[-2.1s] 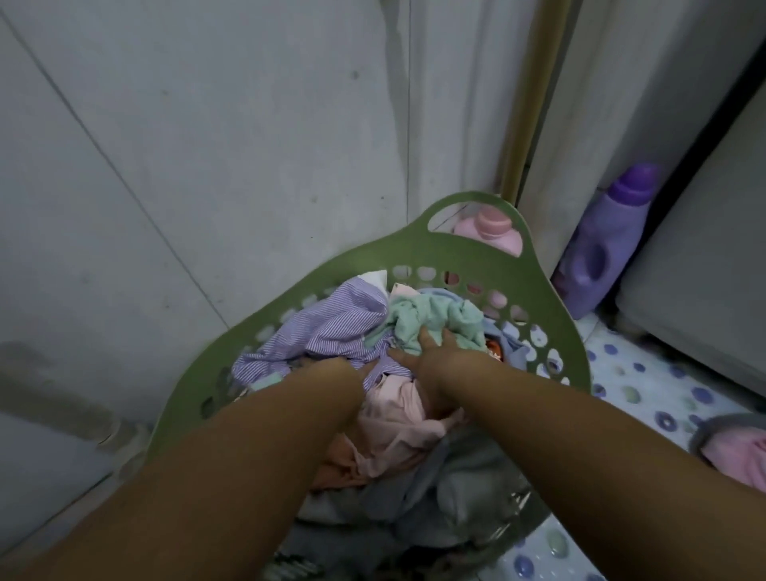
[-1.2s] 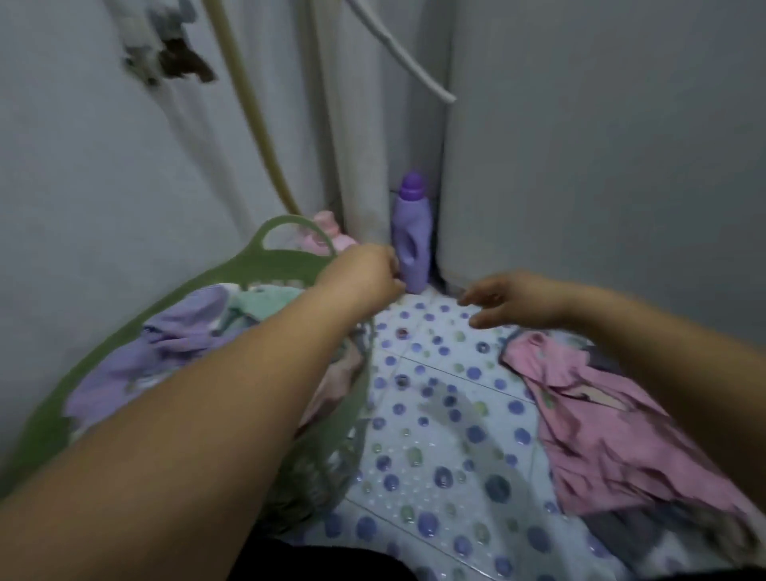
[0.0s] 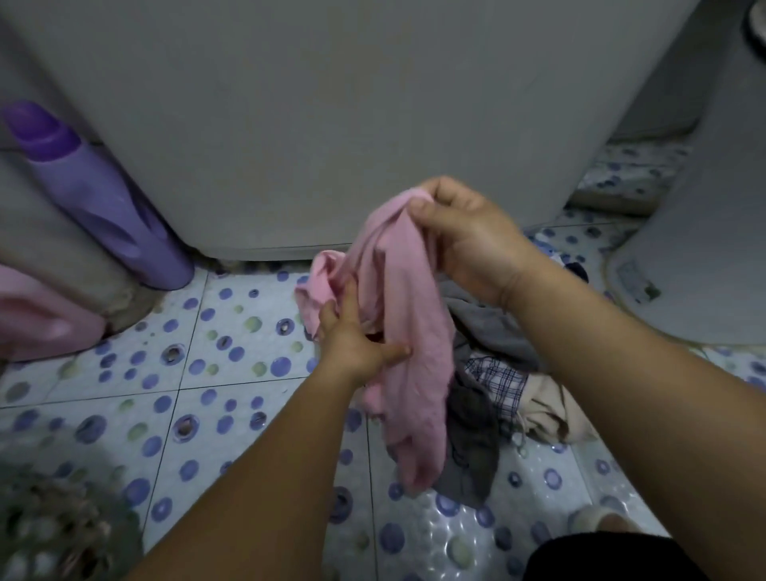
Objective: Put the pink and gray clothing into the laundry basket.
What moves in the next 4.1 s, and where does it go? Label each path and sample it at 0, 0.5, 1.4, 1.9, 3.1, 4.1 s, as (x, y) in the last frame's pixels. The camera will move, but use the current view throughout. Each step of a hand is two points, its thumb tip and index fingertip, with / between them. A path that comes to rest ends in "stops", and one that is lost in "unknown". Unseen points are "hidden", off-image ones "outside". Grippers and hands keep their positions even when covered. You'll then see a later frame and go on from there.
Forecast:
pink shirt: (401, 317) (380, 289) (326, 326) outside hidden hidden
gray garment: (476, 371) (476, 371) (435, 345) (143, 305) hidden outside
left hand: (410, 347)/(348, 274) (322, 286)/(316, 278) (296, 292)/(292, 281) outside unknown
right hand: (405, 204)/(413, 209) (492, 211)/(483, 212) (428, 269)/(427, 261) (324, 55)/(290, 1) unknown

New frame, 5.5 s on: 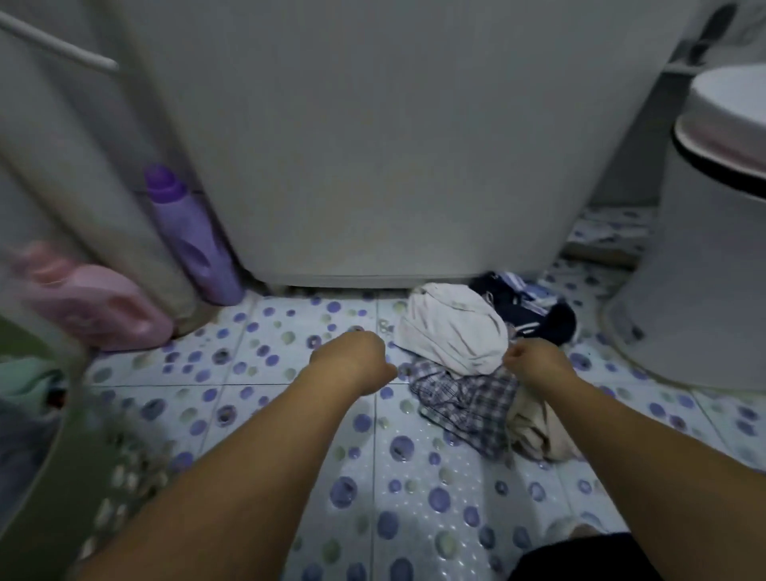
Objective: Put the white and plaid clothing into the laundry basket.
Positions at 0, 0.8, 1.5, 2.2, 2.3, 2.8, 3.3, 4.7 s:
white shirt with yellow print: (452, 326) (449, 318) (433, 271) (390, 364) (387, 366) (378, 353) (229, 342) hidden
plaid garment: (467, 405) (467, 405) (467, 405) (477, 371) (476, 373) (451, 323) (341, 289) outside
navy garment: (527, 311) (527, 311) (527, 311) (527, 311) (527, 311) (516, 268) (450, 314) outside
left hand: (389, 364)/(372, 376) (445, 364)/(438, 347) (436, 331)/(408, 300) (355, 322)/(334, 330) (354, 327)/(332, 331) (336, 314)/(335, 312) (107, 235)/(149, 253) outside
right hand: (509, 353)/(515, 371) (474, 333)/(471, 336) (488, 198)/(465, 192) (496, 362)/(530, 361) (508, 368)/(526, 362) (448, 261)/(445, 258) (344, 100)/(342, 100) outside

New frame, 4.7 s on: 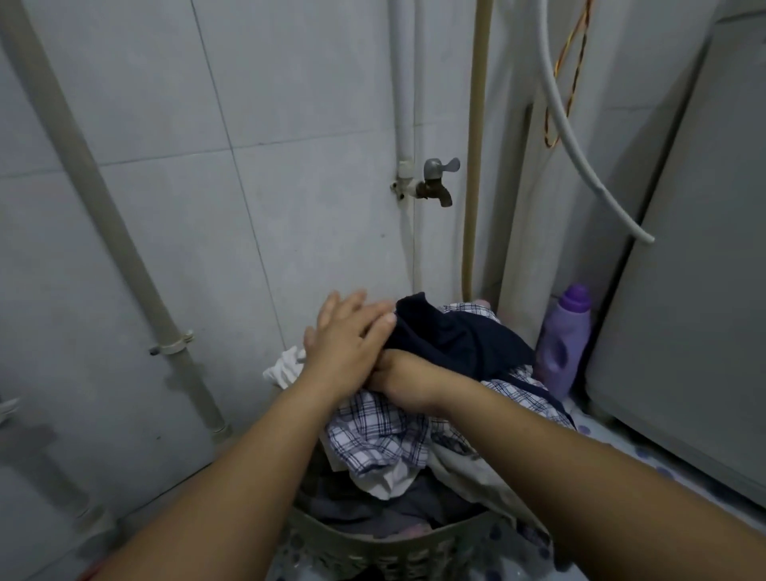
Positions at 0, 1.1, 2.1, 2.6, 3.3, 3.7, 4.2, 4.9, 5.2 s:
white shirt with yellow print: (287, 369) (321, 394) stops
plaid garment: (389, 422) (431, 443) (424, 437) (412, 429) (412, 431) (419, 430) (415, 458) (410, 462) (458, 423)
navy garment: (461, 339) (420, 367) (401, 353) (375, 369) (375, 369) (375, 369) (377, 376) (396, 369) (396, 369)
left hand: (388, 308)/(391, 290) (416, 474)/(382, 407) (403, 447)/(425, 367) (382, 467)/(385, 385) (348, 472)/(384, 389) (350, 482)/(387, 402) (352, 482)/(386, 409) (360, 509)/(395, 407) (476, 410)/(468, 392)
right hand: (362, 376)/(347, 374) (499, 397)/(494, 386) (435, 395)/(430, 370) (471, 492)/(459, 408) (470, 487)/(449, 396) (481, 479)/(461, 418) (389, 420)/(382, 358) (423, 480)/(418, 390) (522, 451)/(515, 418)

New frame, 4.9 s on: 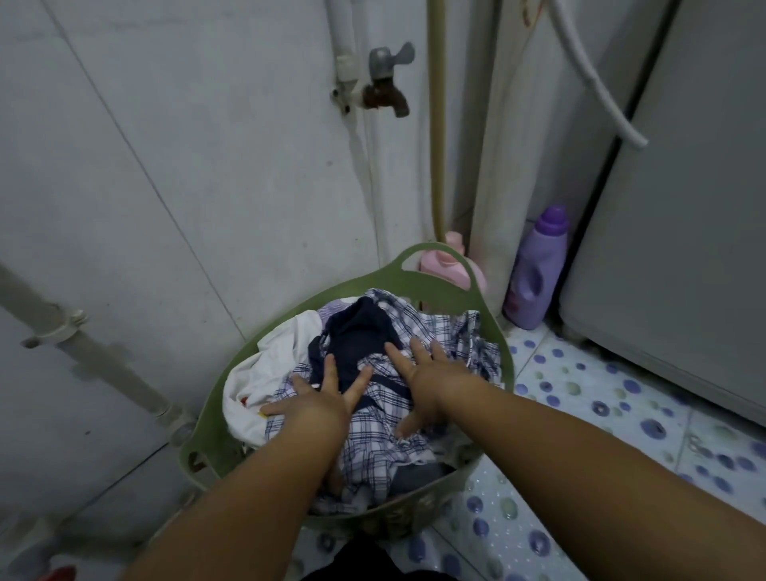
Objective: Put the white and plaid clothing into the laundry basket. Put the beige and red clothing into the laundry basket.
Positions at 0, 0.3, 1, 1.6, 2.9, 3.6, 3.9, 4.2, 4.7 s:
plaid garment: (385, 413) (433, 370) stops
beige garment: hidden hidden outside outside outside outside outside outside (441, 211)
red jersey with number 23: hidden hidden outside outside outside outside outside outside (549, 337)
left hand: (332, 474)/(363, 362) (449, 361)/(440, 340) outside outside (744, 400)/(701, 390) outside outside outside (472, 254)/(441, 240)
right hand: (398, 434)/(387, 340) (501, 398)/(493, 362) outside outside outside outside outside outside (548, 145)/(549, 161)

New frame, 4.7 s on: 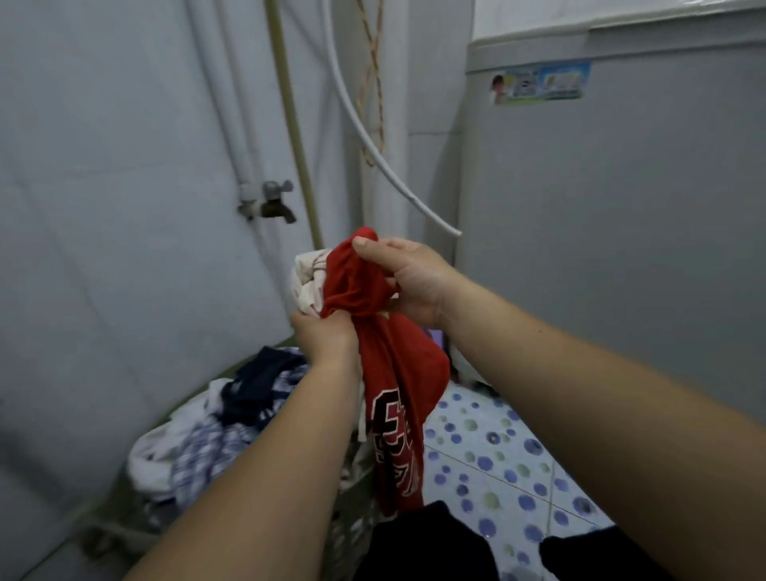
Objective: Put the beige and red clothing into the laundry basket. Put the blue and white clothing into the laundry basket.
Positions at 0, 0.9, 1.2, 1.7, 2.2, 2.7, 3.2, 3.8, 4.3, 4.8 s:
beige garment: (311, 285) (225, 397) (223, 399) (260, 499) stops
red jersey with number 23: (385, 359) (321, 436) (310, 435) (271, 433) (301, 417) stops
blue garment with white trim: (712, 476) (712, 476) (712, 476) (712, 476) (712, 476) (712, 476) (712, 476) (692, 455) (660, 455) (625, 456)
small white garment: (725, 537) (725, 537) (725, 537) (725, 537) (725, 537) (725, 537) (725, 537) (725, 537) (725, 537) (712, 524)
left hand: (335, 311)/(316, 305) (274, 437)/(260, 408) (272, 441)/(252, 411) (241, 455)/(212, 420) (313, 381)/(292, 352) (573, 395)/(549, 371) (673, 486)/(653, 466) (668, 489)/(646, 443) (643, 467)/(643, 454) (606, 458)/(588, 438)
right hand: (350, 244)/(353, 252) (373, 480)/(380, 409) (385, 422)/(373, 410) (340, 390)/(324, 375) (414, 366)/(411, 369) (660, 424)/(670, 440) (742, 502)/(742, 500) (677, 472)/(682, 480) (698, 448)/(680, 454) (705, 531)/(727, 519)

